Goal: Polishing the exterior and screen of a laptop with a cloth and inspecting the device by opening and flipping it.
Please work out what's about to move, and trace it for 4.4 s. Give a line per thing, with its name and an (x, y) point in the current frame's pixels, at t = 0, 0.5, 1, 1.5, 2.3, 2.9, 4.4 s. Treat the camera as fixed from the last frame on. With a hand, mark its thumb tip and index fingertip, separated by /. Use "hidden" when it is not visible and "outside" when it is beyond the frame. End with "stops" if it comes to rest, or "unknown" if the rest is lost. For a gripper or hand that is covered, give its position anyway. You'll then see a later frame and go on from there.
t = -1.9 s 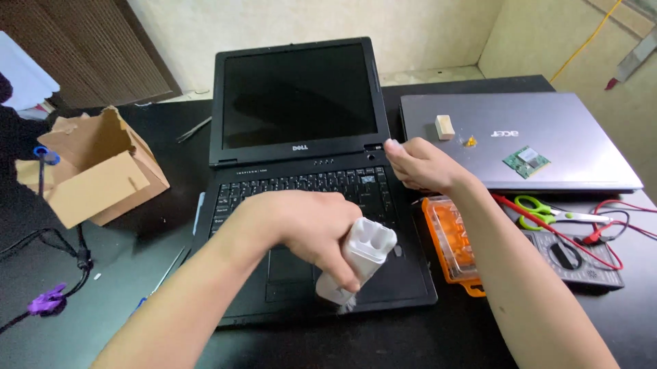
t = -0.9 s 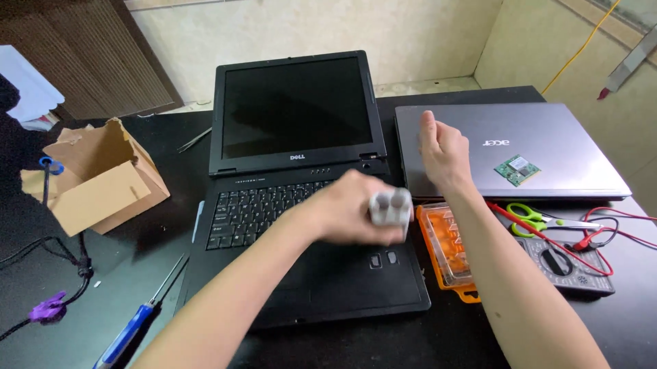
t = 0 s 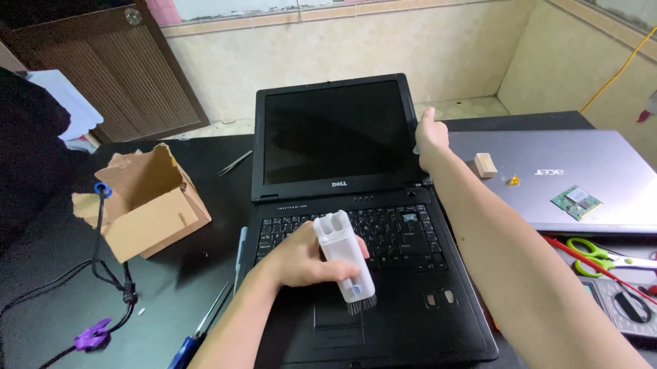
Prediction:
black Dell laptop: (344, 207) (339, 203) (350, 189) (361, 195) (369, 194) (392, 194) (365, 205)
white cleaning brush: (345, 258) (341, 256) (366, 227) (374, 110) (397, 105) (429, 135) (400, 142)
left hand: (357, 280)/(364, 254) (352, 280)/(360, 252) (379, 250)/(384, 221) (392, 121)/(389, 91) (389, 116)/(407, 94) (424, 142)/(446, 126) (410, 161)/(408, 133)
right hand: (430, 109)/(429, 129) (470, 96)/(448, 125) (444, 116)/(423, 132) (441, 114)/(417, 131) (440, 112)/(419, 132) (447, 111)/(426, 129) (446, 118)/(436, 146)

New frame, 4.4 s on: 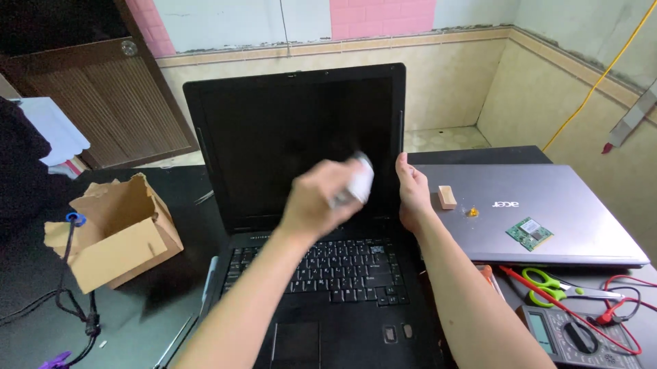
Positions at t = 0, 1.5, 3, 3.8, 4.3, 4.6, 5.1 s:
black Dell laptop: (318, 242) (313, 235) (313, 236) (313, 234) (291, 233) (312, 234) (312, 234)
white cleaning brush: (355, 181) (201, 169) (289, 192) (311, 194) (360, 233) (247, 119) (326, 152)
left hand: (365, 198)/(361, 174) (211, 177)/(207, 157) (297, 202)/(289, 182) (317, 204)/(311, 185) (363, 241)/(370, 223) (263, 118)/(250, 97) (321, 167)/(331, 145)
right hand: (403, 157)/(396, 182) (410, 157)/(396, 171) (405, 157)/(398, 171) (402, 155)/(405, 185) (409, 158)/(409, 186) (401, 154)/(407, 184) (400, 153)/(383, 171)

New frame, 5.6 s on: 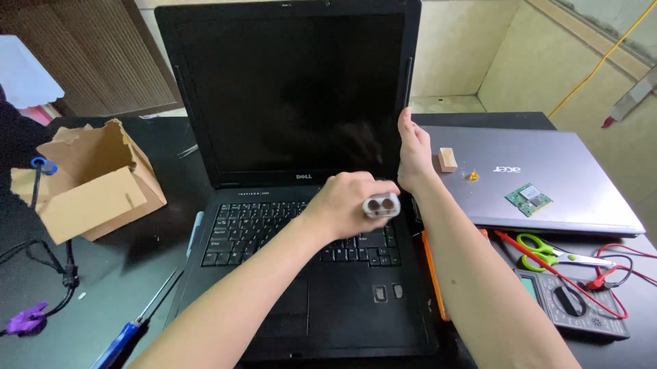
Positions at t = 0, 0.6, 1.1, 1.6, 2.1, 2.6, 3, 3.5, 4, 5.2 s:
white cleaning brush: (382, 206) (370, 200) (336, 235) (324, 254) (273, 269) (239, 283) (178, 227) (279, 173) (379, 198) (211, 252)
left hand: (389, 216)/(394, 196) (384, 227)/(368, 217) (344, 264)/(330, 267) (333, 280)/(328, 283) (298, 293)/(273, 291) (254, 313)/(265, 290) (179, 245)/(201, 227) (297, 197)/(291, 174) (375, 211)/(384, 190) (220, 285)/(231, 270)
right hand: (410, 115)/(397, 134) (408, 111)/(399, 133) (405, 111)/(398, 119) (404, 110)/(393, 119) (414, 115)/(398, 130) (402, 110)/(396, 119) (403, 111)/(398, 120) (414, 113)/(399, 129) (409, 118)/(396, 132) (405, 112)/(391, 129)

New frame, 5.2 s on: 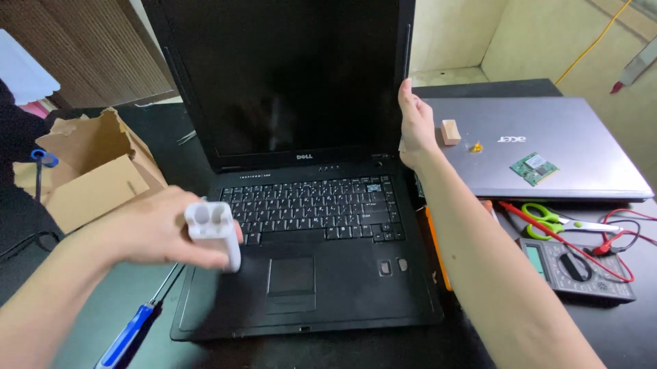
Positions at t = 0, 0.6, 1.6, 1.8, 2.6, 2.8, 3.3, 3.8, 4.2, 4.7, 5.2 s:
black Dell laptop: (305, 172) (306, 173) (305, 171) (306, 170) (306, 171) (305, 171) (321, 179) (305, 172) (330, 172) (308, 165) (309, 162)
white cleaning brush: (216, 233) (227, 237) (232, 275) (249, 225) (265, 265) (285, 253) (301, 162) (337, 268) (313, 166) (333, 190) (347, 196)
left hand: (227, 264)/(237, 250) (229, 250)/(236, 235) (245, 317)/(251, 293) (261, 265)/(270, 242) (273, 304)/(285, 285) (293, 288)/(302, 274) (316, 177)/(316, 165) (336, 303)/(335, 293) (325, 185)/(313, 178) (346, 218)/(323, 205) (359, 221)/(346, 205)
right hand: (405, 82)/(390, 101) (404, 83)/(393, 97) (411, 83)/(395, 99) (410, 81)/(395, 100) (405, 82)/(404, 110) (404, 81)/(406, 112) (405, 82)/(399, 109) (403, 83)/(406, 115) (404, 82)/(406, 114) (406, 81)/(397, 106) (408, 79)/(404, 110)

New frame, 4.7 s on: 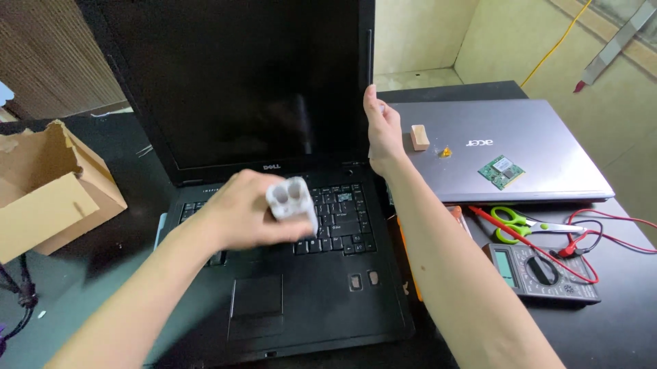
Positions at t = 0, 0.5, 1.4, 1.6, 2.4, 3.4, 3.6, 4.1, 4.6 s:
black Dell laptop: (275, 174) (275, 172) (275, 180) (274, 181) (275, 182) (269, 188) (269, 188) (269, 188) (264, 199)
white cleaning brush: (294, 205) (308, 211) (325, 271) (334, 265) (333, 258) (43, 245) (14, 254) outside outside
small white cloth: hidden hidden hidden hidden hidden hidden hidden (318, 69) outside
left hand: (310, 233)/(286, 220) (322, 236)/(310, 218) (312, 311)/(318, 287) (329, 293)/(326, 274) (367, 270)/(355, 248) (122, 253)/(99, 220) (133, 244)/(124, 220) (169, 245)/(176, 226) (108, 236)/(114, 209)
right hand: (370, 87)/(364, 112) (371, 85)/(369, 117) (370, 87)/(369, 116) (370, 86)/(372, 117) (372, 85)/(365, 102) (319, 170)/(347, 176) (321, 191)/(343, 182) (268, 85)/(296, 50) (210, 25)/outside

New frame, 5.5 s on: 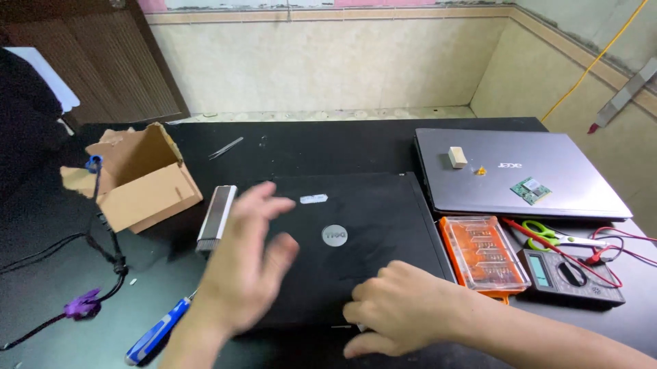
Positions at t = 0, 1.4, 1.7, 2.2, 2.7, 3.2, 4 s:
black Dell laptop: (335, 246) (332, 242) (314, 220) (400, 253) (372, 185) (314, 179) (326, 190)
small white cloth: (361, 327) (415, 159) (470, 116) (527, 130) (595, 124) (461, 165) hidden
left hand: (291, 240)/(290, 203) (229, 211)/(211, 208) (226, 289)/(188, 258) outside/(324, 320) (264, 252)/(237, 205) (244, 212)/(210, 165) (195, 194)/(234, 181)
right hand: (344, 351)/(368, 320) (385, 149)/(420, 169) (456, 92)/(439, 107) (554, 127)/(491, 128) (598, 140)/(546, 126) (506, 163)/(439, 172) (439, 142)/(437, 187)

